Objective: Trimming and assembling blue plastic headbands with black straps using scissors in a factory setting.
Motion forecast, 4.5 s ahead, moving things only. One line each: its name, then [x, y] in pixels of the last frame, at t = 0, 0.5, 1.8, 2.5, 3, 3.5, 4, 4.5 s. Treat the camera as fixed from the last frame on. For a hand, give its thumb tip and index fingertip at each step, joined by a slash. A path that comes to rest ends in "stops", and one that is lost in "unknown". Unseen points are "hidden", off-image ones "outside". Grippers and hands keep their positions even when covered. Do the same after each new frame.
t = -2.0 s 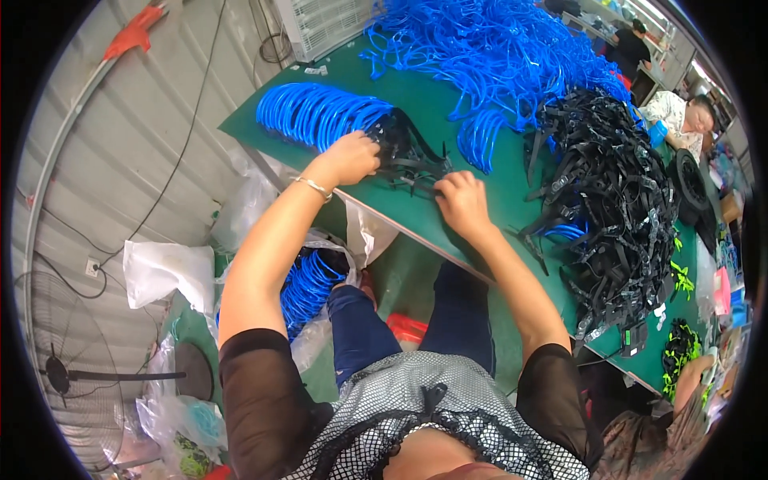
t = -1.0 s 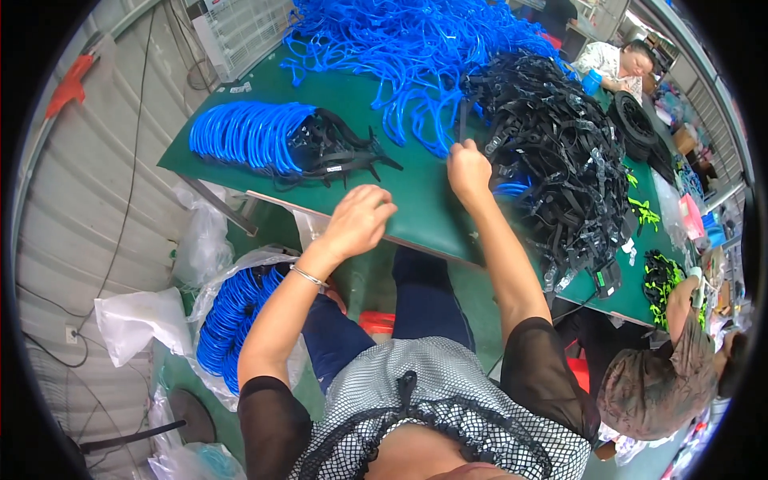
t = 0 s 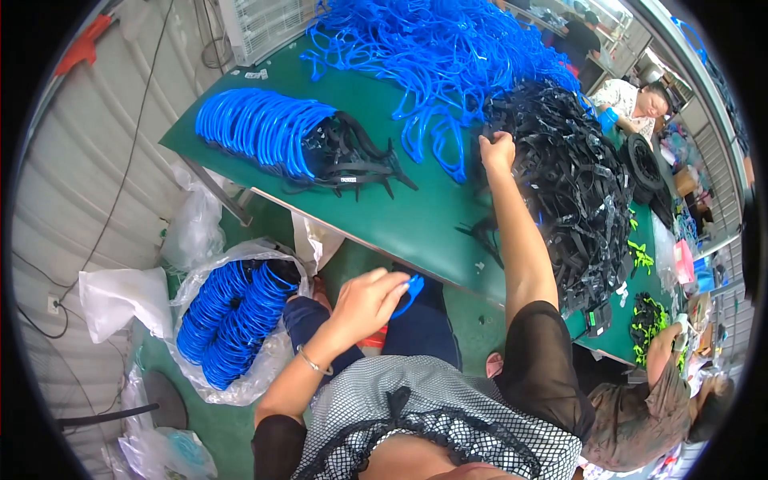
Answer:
blue plastic goggle frame: [406, 295] [396, 314] [404, 343] [399, 330] [397, 338] [394, 389] [317, 371] [270, 332]
black rubber strap: hidden hidden [471, 243] [461, 271] [466, 260] [459, 303] [377, 314] [349, 307]
left hand: [404, 287]/[405, 278] [395, 308]/[397, 302] [405, 328]/[408, 323] [399, 314]/[406, 305] [412, 332]/[404, 336] [407, 385]/[399, 385] [293, 322]/[309, 338] [225, 289]/[235, 298]
right hand: [488, 135]/[500, 134] [488, 126]/[491, 130] [490, 238]/[496, 223] [448, 267]/[447, 268] [417, 325]/[422, 318] [423, 346]/[424, 342] [435, 333]/[430, 329] [420, 330]/[412, 336]

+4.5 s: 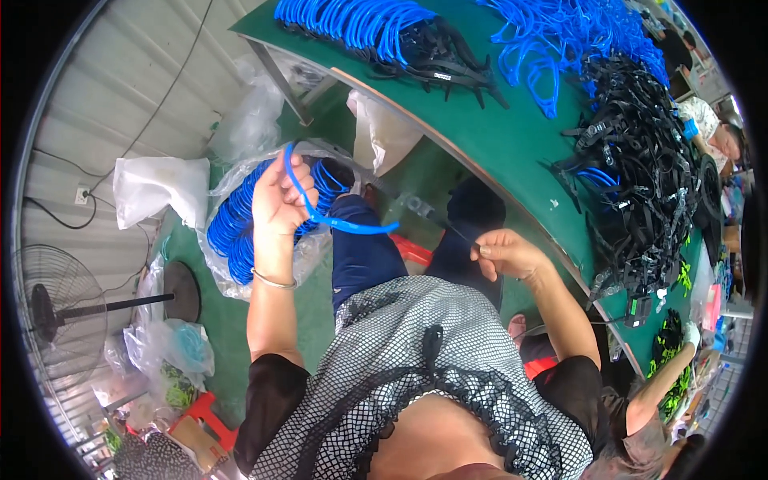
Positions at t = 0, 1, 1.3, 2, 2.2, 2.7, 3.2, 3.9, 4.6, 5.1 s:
blue plastic goggle frame: [322, 211] [425, 255] [429, 256] [425, 258] [422, 247] [395, 169] [418, 50] [395, 57] [416, 43] [416, 43]
black rubber strap: [414, 205] [461, 200] [464, 198] [443, 221] [457, 208] [489, 195] [521, 77] [465, 74] stops
blue plastic goggle frame: hidden hidden hidden hidden hidden hidden hidden [517, 59] [481, 112] [488, 231]
left hand: [283, 155]/[293, 165] [429, 237]/[432, 234] [447, 243]/[437, 244] [441, 240]/[433, 247] [436, 212]/[436, 227] [431, 156]/[436, 126] [464, 10]/[458, 7] [444, 17]/[442, 1] [493, 170]/[516, 150] [488, 219]/[493, 209]
right hand: [483, 250]/[472, 255] [461, 204]/[453, 196] [460, 201]/[456, 193] [438, 209]/[441, 227] [452, 209]/[452, 201] [510, 209]/[515, 197] [529, 92]/[535, 83] [513, 71]/[525, 71] [525, 158]/[524, 147] [583, 103]/[586, 99]

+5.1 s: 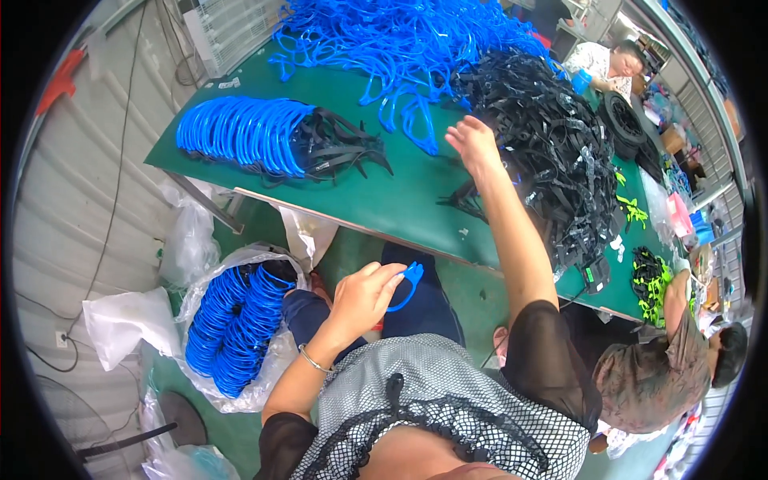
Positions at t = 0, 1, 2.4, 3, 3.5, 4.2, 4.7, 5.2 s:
blue plastic goggle frame: [404, 288] [361, 262] [392, 312] [341, 298] [309, 317] [259, 298] [312, 286] [335, 303]
black rubber strap: hidden [470, 149] [417, 237] [396, 209] [371, 227] [328, 240] [338, 291] [365, 313]
left hand: [399, 279]/[401, 268] [354, 239]/[363, 242] [395, 296]/[398, 302] [333, 273]/[341, 281] [288, 282]/[302, 290] [202, 262]/[215, 262] [255, 257]/[266, 254] [310, 293]/[299, 281]
right hand: [459, 124]/[462, 118] [477, 142]/[469, 137] [419, 258]/[421, 262] [453, 192]/[443, 174] [445, 192]/[443, 182] [441, 218]/[440, 212] [423, 297]/[404, 293] [372, 318]/[362, 312]

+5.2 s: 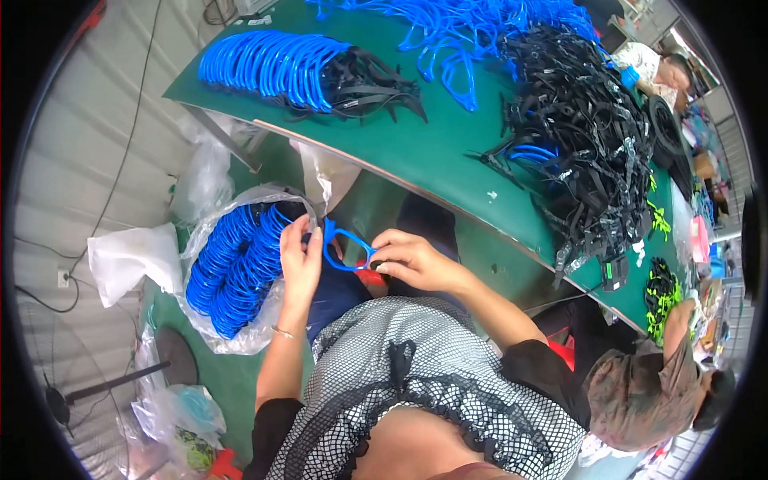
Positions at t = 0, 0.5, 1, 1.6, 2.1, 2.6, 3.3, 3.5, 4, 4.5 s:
blue plastic goggle frame: [346, 248] [375, 271] [376, 275] [367, 274] [345, 171] [327, 92] [335, 91] [345, 81] stops
black rubber strap: [376, 264] [400, 258] [396, 261] [408, 239] [454, 142] [390, 92] stops
blue plastic goggle frame: hidden hidden hidden hidden hidden hidden [440, 56] [445, 56] [405, 124] [430, 229]
left hand: [321, 234]/[311, 220] [374, 252]/[377, 247] [392, 276]/[383, 273] [374, 247]/[377, 259] [370, 108]/[371, 101] [355, 46]/[353, 45] [353, 48]/[347, 34] [346, 77]/[345, 60] [420, 164]/[433, 132] [429, 223]/[429, 212]
right hand: [383, 270]/[374, 261] [405, 259]/[404, 260] [395, 269]/[405, 266] [423, 251]/[420, 246] [483, 178]/[482, 158] [425, 104]/[430, 92] [423, 72]/[429, 62] [430, 65]/[434, 58] [449, 162]/[449, 139] [483, 137]/[480, 135]

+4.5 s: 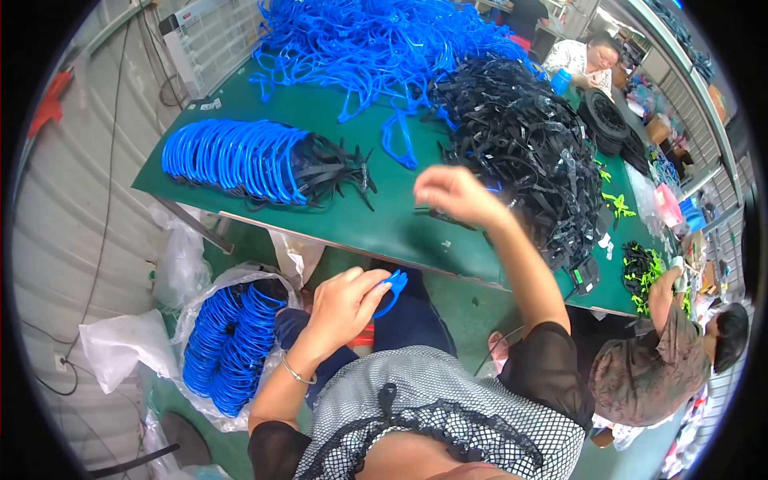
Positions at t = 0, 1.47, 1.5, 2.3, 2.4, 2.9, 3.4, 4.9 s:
blue plastic goggle frame: [390, 294] [404, 297] [405, 298] [401, 315] [401, 323] [387, 331] [371, 344] [348, 341]
black rubber strap: hidden [439, 218] [439, 219] [436, 260] [435, 260] [417, 264] [412, 264] [341, 319]
left hand: [387, 289]/[386, 278] [403, 284]/[406, 273] [403, 286]/[407, 275] [414, 308]/[400, 315] [414, 312]/[398, 321] [395, 314]/[396, 318] [363, 323]/[370, 326] [351, 320]/[349, 300]
right hand: [424, 195]/[421, 193] [440, 253]/[437, 242] [437, 256]/[434, 246] [410, 287]/[411, 282] [409, 286]/[409, 282] [437, 256]/[434, 270] [459, 210]/[462, 204] [367, 318]/[363, 314]

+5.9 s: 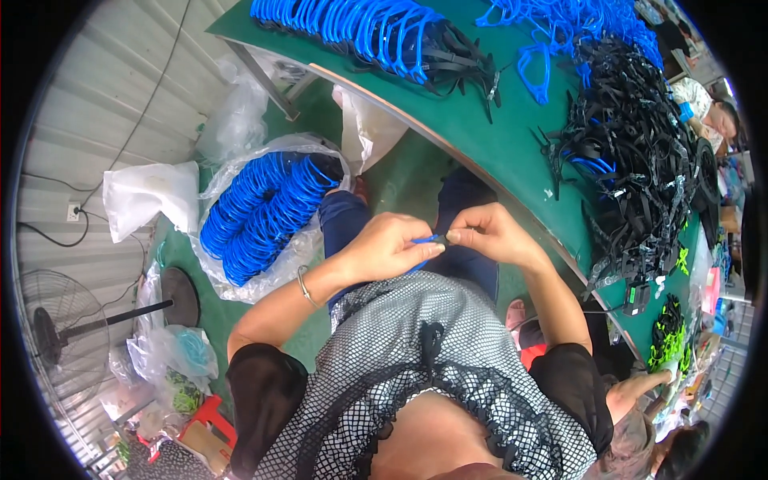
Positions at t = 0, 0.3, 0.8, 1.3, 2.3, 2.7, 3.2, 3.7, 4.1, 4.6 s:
blue plastic goggle frame: [422, 248] [418, 293] [450, 276] [442, 110] [390, 55] [432, 41] stops
black rubber strap: [448, 235] [460, 261] [487, 242] [556, 148] [490, 68] stops
blue plastic goggle frame: [534, 73] [534, 73] [534, 73] [532, 69] [529, 62] [535, 62] [521, 66] [527, 55] [507, 107] [462, 244]
left hand: [439, 251]/[421, 250] [444, 287]/[431, 292] [461, 263]/[455, 268] [498, 84]/[498, 64] [446, 14]/[448, 2] [467, 86]/[476, 74] [422, 171]/[429, 161] [414, 188]/[421, 179] [442, 185]/[451, 163] [470, 221]/[472, 214]
right hand: [452, 236]/[452, 241] [466, 241]/[465, 245] [493, 233]/[490, 235] [557, 167]/[553, 144] [533, 79]/[548, 71] [541, 76]/[553, 75] [538, 84]/[545, 64] [553, 63]/[558, 60] [544, 114]/[546, 102] [606, 106]/[605, 107]

